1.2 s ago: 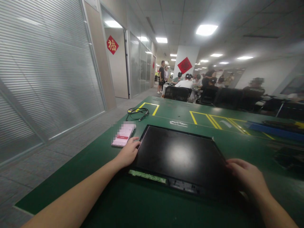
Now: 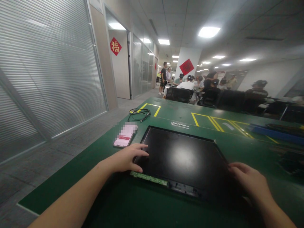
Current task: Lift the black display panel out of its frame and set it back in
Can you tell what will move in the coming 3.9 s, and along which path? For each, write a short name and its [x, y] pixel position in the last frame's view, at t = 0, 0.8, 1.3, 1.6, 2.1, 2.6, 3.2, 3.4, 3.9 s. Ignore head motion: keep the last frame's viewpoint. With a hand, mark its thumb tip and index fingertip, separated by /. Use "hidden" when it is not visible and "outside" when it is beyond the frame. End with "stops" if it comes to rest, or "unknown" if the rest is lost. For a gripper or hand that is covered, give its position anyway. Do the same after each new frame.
left hand: [140, 171]/[149, 157] [142, 154]/[145, 145] [138, 152]/[145, 146] [138, 147]/[145, 142] [140, 147]/[143, 139] [143, 146]/[142, 139] [145, 146]/[147, 141] [144, 144]/[148, 139] [147, 147]/[148, 136]

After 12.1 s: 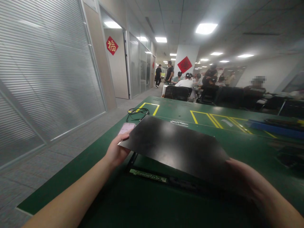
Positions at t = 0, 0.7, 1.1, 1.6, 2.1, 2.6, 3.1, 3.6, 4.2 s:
left hand: [130, 135]/[136, 128] [139, 141]/[144, 131] [141, 143]/[147, 134] [142, 145]/[147, 136] stops
right hand: [223, 161]/[217, 159] [231, 158]/[227, 152] [232, 159]/[229, 155] [230, 161]/[227, 158] [229, 161]/[226, 158] [230, 161]/[225, 158] [230, 160]/[225, 158] [229, 161]/[224, 158] [230, 161]/[225, 161]

